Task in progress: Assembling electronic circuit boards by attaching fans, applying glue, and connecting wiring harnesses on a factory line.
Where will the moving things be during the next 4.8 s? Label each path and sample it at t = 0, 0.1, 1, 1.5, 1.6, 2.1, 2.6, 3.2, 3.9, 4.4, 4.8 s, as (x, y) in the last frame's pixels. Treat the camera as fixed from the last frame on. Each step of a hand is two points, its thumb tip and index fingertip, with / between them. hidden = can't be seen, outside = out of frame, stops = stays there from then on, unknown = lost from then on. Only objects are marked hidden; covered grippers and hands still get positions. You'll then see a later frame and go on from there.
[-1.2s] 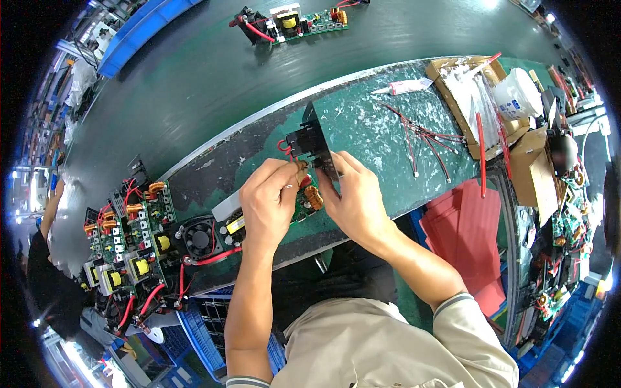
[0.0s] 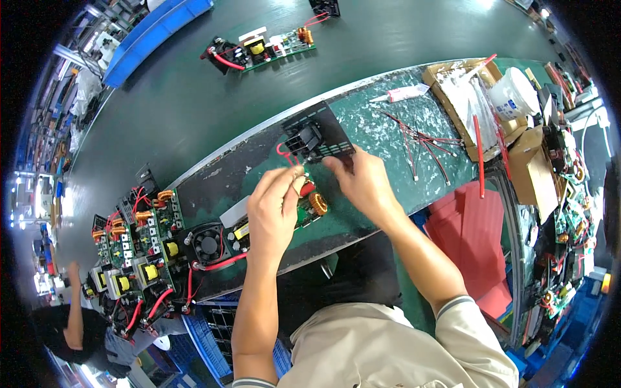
black vented end panel with socket: (318, 135) (322, 136) (320, 138) (299, 134) (311, 130) (306, 133) (303, 140) (299, 125) stops
thin red-black wire with white connector: (300, 180) (303, 185) (304, 166) (292, 161) (296, 159) (295, 161) (287, 166) (276, 173) stops
left hand: (300, 180)/(298, 168) (303, 187)/(306, 174) (295, 171)/(298, 158) (291, 163)/(291, 154) (291, 164)/(290, 155) (287, 169)/(291, 155) (291, 168)/(293, 160) (297, 230)/(258, 191) (293, 229)/(254, 191) (292, 229)/(263, 188) (313, 222)/(310, 212)
right hand: (329, 158)/(340, 159) (337, 174)/(354, 181) (328, 161)/(337, 138) (306, 160)/(305, 148) (311, 156)/(308, 144) (314, 163)/(311, 135) (310, 167)/(312, 140) (315, 224)/(294, 180) (317, 230)/(299, 185) (324, 229)/(301, 185) (326, 215)/(309, 198)

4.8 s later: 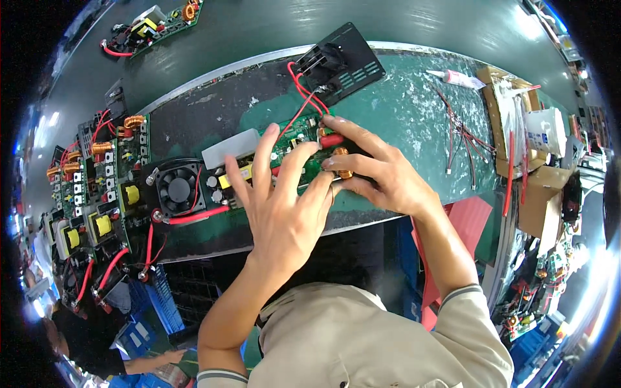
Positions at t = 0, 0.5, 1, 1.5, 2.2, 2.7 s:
left hand: (324, 190)/(325, 178) (324, 183)/(323, 177) (305, 194)/(283, 135) (308, 182)/(265, 132) (293, 190)/(266, 129) (303, 227)/(294, 212)
right hand: (340, 185)/(329, 160) (338, 181)/(329, 162) (329, 184)/(326, 132) (324, 183)/(321, 136) (382, 232)/(393, 201) (479, 182)/(504, 171)

